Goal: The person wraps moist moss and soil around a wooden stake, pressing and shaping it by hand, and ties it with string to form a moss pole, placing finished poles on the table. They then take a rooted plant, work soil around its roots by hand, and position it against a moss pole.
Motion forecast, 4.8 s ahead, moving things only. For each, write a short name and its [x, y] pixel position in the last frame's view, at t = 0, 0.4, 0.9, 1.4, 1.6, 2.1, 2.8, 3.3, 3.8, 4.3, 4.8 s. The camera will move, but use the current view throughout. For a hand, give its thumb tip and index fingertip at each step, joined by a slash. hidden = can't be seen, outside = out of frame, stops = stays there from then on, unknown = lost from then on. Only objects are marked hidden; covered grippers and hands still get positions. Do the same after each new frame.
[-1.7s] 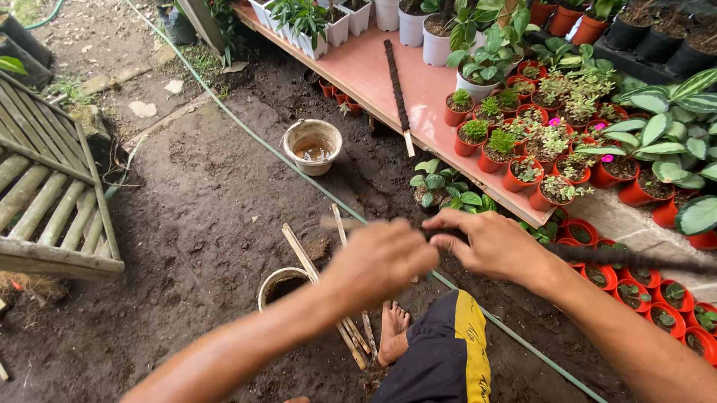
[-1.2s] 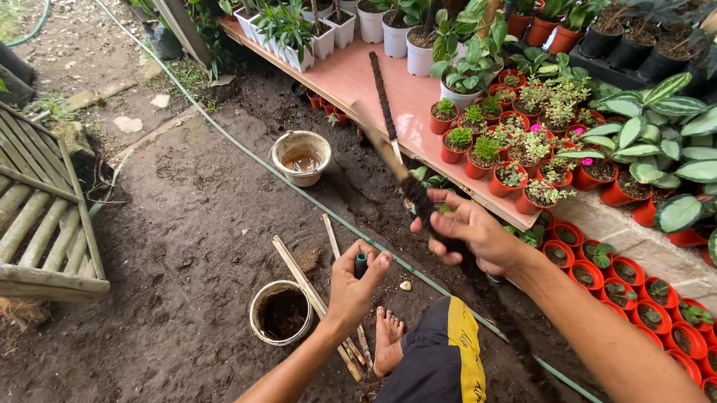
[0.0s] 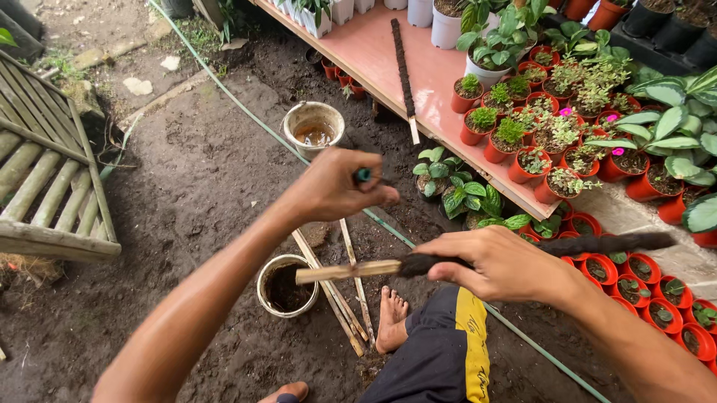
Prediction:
moss-wrapped wooden stake: [493, 255] [557, 254] [554, 255] [536, 263] [548, 255] [532, 255] [519, 263] [545, 236] [545, 246] [547, 243] [543, 249]
small teal spool of dark thread: [362, 176] [410, 296] [368, 250] [368, 210] [393, 286] hidden hidden [387, 203] [424, 273] [428, 311] [399, 283]
left hand: [386, 199]/[358, 199] [418, 282]/[399, 283] [415, 247]/[386, 268] [410, 234]/[376, 234] [436, 284]/[407, 296] [406, 246]/[396, 241] [410, 242]/[403, 243] [408, 223]/[383, 219] [425, 262]/[411, 261] [443, 297]/[424, 301] [433, 288]/[407, 297]
right hand: [433, 278]/[417, 250] [448, 216]/[452, 183] [451, 235]/[446, 198] [438, 295]/[418, 257] [446, 241]/[445, 206] [443, 275]/[426, 233] [451, 278]/[442, 240] [452, 285]/[436, 250] [441, 264]/[442, 239] [441, 243]/[459, 219] [444, 259]/[448, 228]

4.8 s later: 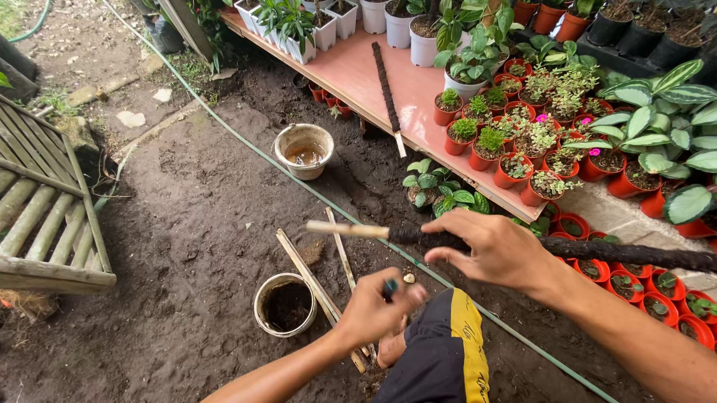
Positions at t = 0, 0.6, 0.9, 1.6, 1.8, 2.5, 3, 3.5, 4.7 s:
moss-wrapped wooden stake: [521, 244] [526, 249] [510, 242] [506, 241] [516, 243] [407, 118] [423, 122] [393, 137] [353, 135]
small teal spool of dark thread: [389, 289] [384, 294] [353, 218] [359, 252] [401, 291] [383, 237] [396, 249] [371, 230] [347, 230]
left hand: [422, 291]/[398, 302] [421, 297]/[395, 305] [382, 232]/[353, 238] [398, 253]/[373, 266] [405, 281]/[388, 284] [402, 226]/[377, 237] [410, 244]/[397, 233] [391, 225]/[390, 251] [357, 228]/[362, 245]
right hand: [429, 261]/[431, 231] [428, 256]/[424, 224] [428, 306]/[412, 284] [431, 266]/[415, 235] [432, 266]/[412, 238] [429, 213]/[451, 164] [407, 221]/[399, 213] [424, 219]/[409, 222] [388, 249]/[397, 223]

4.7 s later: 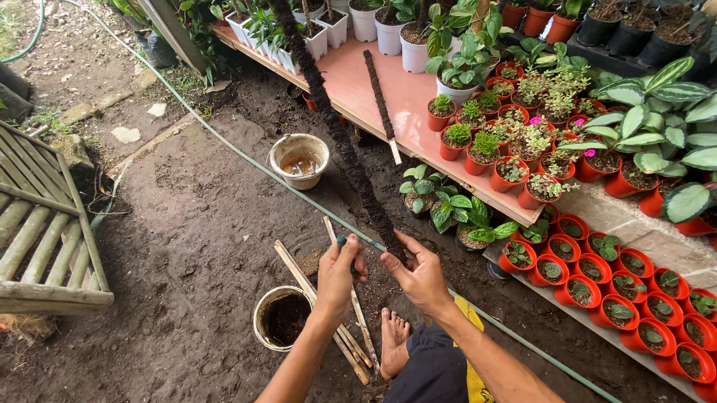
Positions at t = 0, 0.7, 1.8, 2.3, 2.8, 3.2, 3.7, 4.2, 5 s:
moss-wrapped wooden stake: [344, 146] [365, 149] [411, 154] [359, 203] [358, 222] [359, 215] [354, 224] [351, 226] [344, 211]
small teal spool of dark thread: [342, 242] [356, 272] [232, 295] [308, 359] [323, 346] [322, 339] [318, 346] [318, 343] [330, 336]
left hand: [352, 239]/[357, 256] [363, 267]/[359, 261] [244, 282]/[252, 285] [321, 348]/[321, 361] [329, 342]/[322, 345] [328, 332]/[322, 334] [328, 336]/[325, 338] [327, 331]/[323, 335] [343, 314]/[341, 319]
right hand: [384, 259]/[392, 232] [399, 253]/[387, 239] [431, 232]/[408, 225] [376, 226]/[359, 229] [369, 241]/[357, 248] [373, 242]/[359, 248] [365, 241]/[352, 247] [362, 244]/[350, 251] [359, 248]/[349, 256]

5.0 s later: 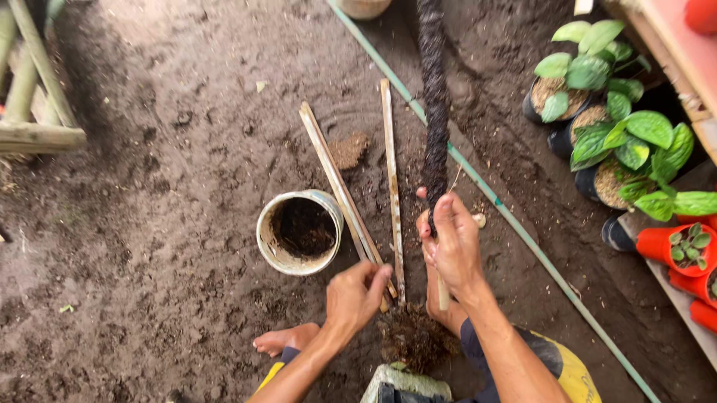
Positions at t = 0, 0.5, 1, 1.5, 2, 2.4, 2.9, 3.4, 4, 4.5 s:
moss-wrapped wooden stake: [436, 112] hidden hidden [392, 46] hidden hidden outside hidden outside outside
small teal spool of dark thread: [357, 292] [367, 304] stops
left hand: [383, 269]/[378, 269] [404, 99]/[398, 97] [357, 107]/[360, 123] [315, 105]/[322, 116] [296, 230]/[299, 204] [353, 223]/[346, 202] [424, 250]/[431, 241] [518, 44]/[527, 40] [556, 3]/[564, 4] outside
right hand: [445, 199]/[419, 198] [439, 200]/[416, 215] [414, 209]/[385, 211] [405, 203]/[384, 215] [443, 187]/[412, 185] [441, 190]/[411, 185] [481, 167]/[467, 137] [529, 173]/[493, 159] [501, 163]/[460, 154] [508, 157]/[463, 147]

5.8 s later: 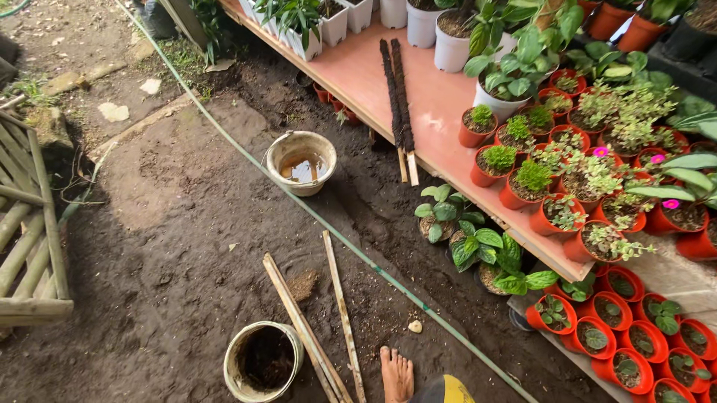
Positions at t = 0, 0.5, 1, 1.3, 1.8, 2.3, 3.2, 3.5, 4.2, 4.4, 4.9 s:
brown clump of fibrous roots and soil: hidden outside outside outside outside outside [333, 323] [350, 290] [345, 276] [348, 279] [351, 278]
left hand: [423, 371]/[407, 354] outside/[407, 398] outside outside outside/[326, 397] outside [327, 364]/[311, 345] [339, 329]/[300, 299] [312, 262]/[313, 267] [248, 267]/[257, 270] [264, 328]/[253, 319]

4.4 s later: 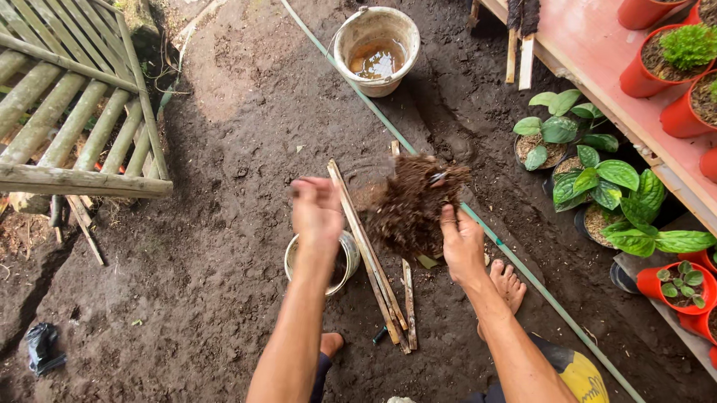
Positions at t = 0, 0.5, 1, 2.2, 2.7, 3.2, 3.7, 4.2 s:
brown clump of fibrous roots and soil: [414, 205] [419, 203] [410, 203] [407, 212] [402, 210] [398, 212] [397, 212] [390, 212]
left hand: [304, 176]/[313, 181] [321, 239]/[311, 228] [401, 205]/[392, 190] [396, 210]/[393, 203] [393, 216]/[394, 206] [350, 207]/[351, 202] [304, 242]/[302, 231] [383, 202]/[357, 173]
right hand: [447, 205]/[439, 221] [445, 207]/[441, 226] [428, 211]/[425, 225] [420, 215]/[423, 227] [417, 213]/[426, 235] [426, 212]/[430, 237] [421, 211]/[431, 236] [415, 221]/[415, 215]

